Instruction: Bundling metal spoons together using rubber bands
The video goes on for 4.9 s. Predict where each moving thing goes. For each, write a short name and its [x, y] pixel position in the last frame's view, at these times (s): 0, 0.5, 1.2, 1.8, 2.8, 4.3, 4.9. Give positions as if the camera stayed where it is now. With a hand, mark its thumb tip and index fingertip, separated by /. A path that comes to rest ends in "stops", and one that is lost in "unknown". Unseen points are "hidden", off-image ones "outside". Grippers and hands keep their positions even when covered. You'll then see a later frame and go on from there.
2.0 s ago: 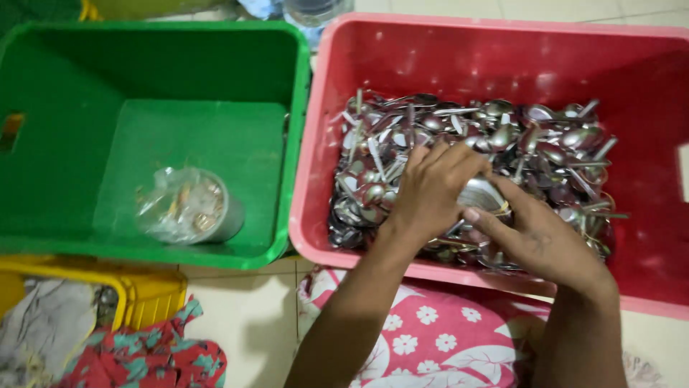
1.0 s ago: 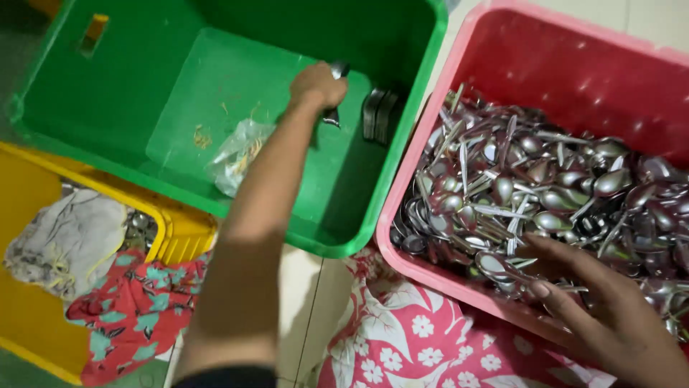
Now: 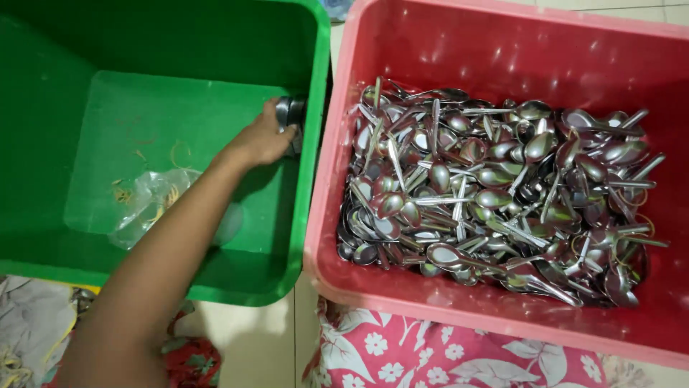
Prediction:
left hand: [291, 128]/[274, 103] [279, 96]/[260, 78] [330, 78]/[310, 73] [330, 80]/[311, 75] [333, 77]/[314, 73] stops

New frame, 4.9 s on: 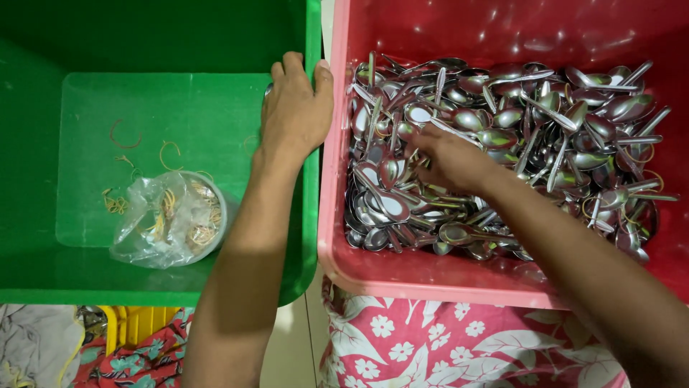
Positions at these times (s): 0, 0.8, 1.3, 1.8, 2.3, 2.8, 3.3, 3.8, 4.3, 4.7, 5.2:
right hand: [420, 174]/[412, 156] [403, 174]/[408, 161] [423, 165]/[414, 167] [411, 189]/[384, 185] [408, 165]/[396, 157] [388, 189]/[384, 134] [393, 198]/[386, 165] [397, 201]/[395, 190] [384, 209]/[379, 188] [395, 184]/[384, 168] [407, 187]/[383, 172]

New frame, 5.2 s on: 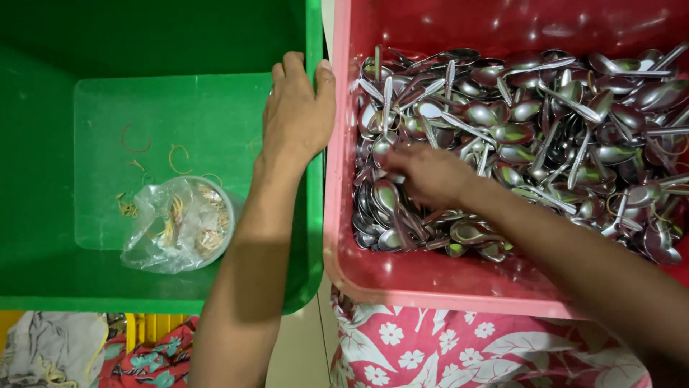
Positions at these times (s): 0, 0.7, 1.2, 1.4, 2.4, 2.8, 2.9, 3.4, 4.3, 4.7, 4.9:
stack of nested metal spoons: hidden hidden hidden hidden hidden [436, 136] [446, 126] [405, 190] [395, 187] [500, 127] [576, 163]
left hand: [322, 65]/[301, 62] [324, 65]/[303, 61] [326, 65]/[304, 62] [325, 66]/[305, 61] [328, 64]/[306, 62] [328, 66]/[306, 62] [327, 65]/[305, 61] [326, 65]/[305, 61] [327, 65]/[305, 61] [328, 50]/[303, 9] [512, 129]/[499, 150]
right hand: [415, 184]/[390, 168] [399, 197]/[391, 179] [393, 183]/[385, 162] [390, 204]/[394, 181] [405, 205]/[416, 200] [427, 151]/[420, 134] [433, 140]/[428, 123] [409, 202]/[398, 186] [403, 197]/[387, 181] [497, 90]/[502, 81] [596, 101]/[608, 93]

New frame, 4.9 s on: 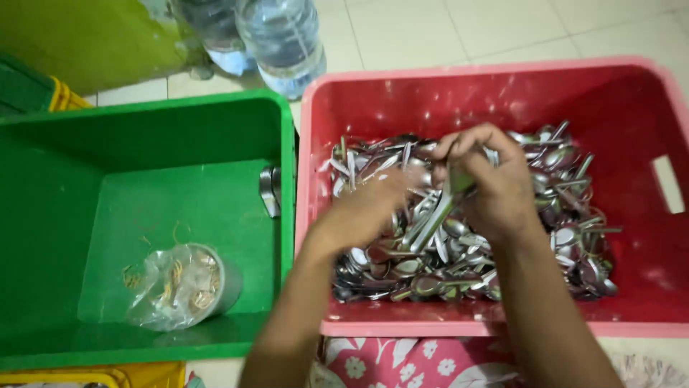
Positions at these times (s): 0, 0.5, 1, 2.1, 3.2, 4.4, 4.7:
stack of nested metal spoons: [449, 192] [479, 224] [434, 201] [441, 203] [450, 197] [443, 202] [436, 200]
left hand: [404, 174]/[411, 192] [489, 220]/[491, 215] [448, 207]/[440, 206] [466, 204]/[455, 203] [460, 204]/[454, 209] [460, 218]/[447, 205] [438, 205]/[444, 200]
right hand: [449, 154]/[452, 148] [478, 196]/[469, 157] [444, 184]/[428, 199] [472, 183]/[476, 163] [497, 176]/[493, 161] [463, 194]/[460, 180] [513, 160]/[506, 152]

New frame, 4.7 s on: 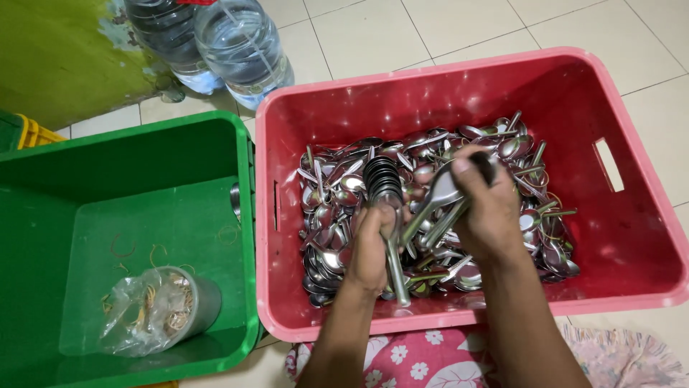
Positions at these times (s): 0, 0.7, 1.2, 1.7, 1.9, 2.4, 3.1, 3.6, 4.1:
left hand: [395, 212]/[404, 207] [415, 219]/[413, 210] [420, 216]/[413, 208] [394, 201]/[400, 204] [412, 201]/[402, 193] [403, 213]/[411, 215] [399, 213]/[406, 209] [420, 203]/[416, 202] [382, 196]/[401, 201]
right hand: [449, 166]/[446, 158] [439, 181]/[447, 182] [410, 210]/[417, 188] [474, 168]/[474, 158] [450, 178]/[448, 163] [473, 166]/[472, 156] [445, 172]/[452, 162] [408, 219]/[425, 171] [456, 186]/[459, 162]

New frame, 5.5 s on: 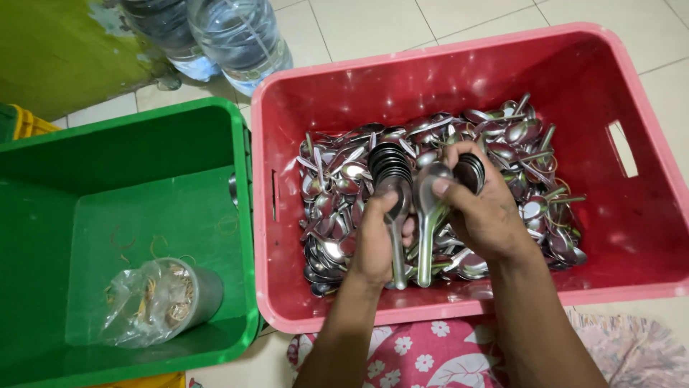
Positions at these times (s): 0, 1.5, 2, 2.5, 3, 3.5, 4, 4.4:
stack of nested metal spoons: [395, 195] [380, 186] [402, 194] [391, 185] [392, 192] [402, 194] [394, 182] [406, 192]
left hand: [396, 192]/[408, 202] [388, 182]/[393, 192] [422, 197]/[424, 191] [409, 191]/[408, 199] [422, 203]/[423, 199] [436, 215]/[428, 200] [398, 187]/[408, 185] [429, 210]/[421, 190]
right hand: [437, 181]/[449, 165] [472, 173]/[477, 144] [430, 191]/[438, 172] [427, 200]/[435, 161] [421, 202]/[426, 188] [422, 196]/[427, 186] [479, 164]/[474, 141] [420, 186]/[428, 165]

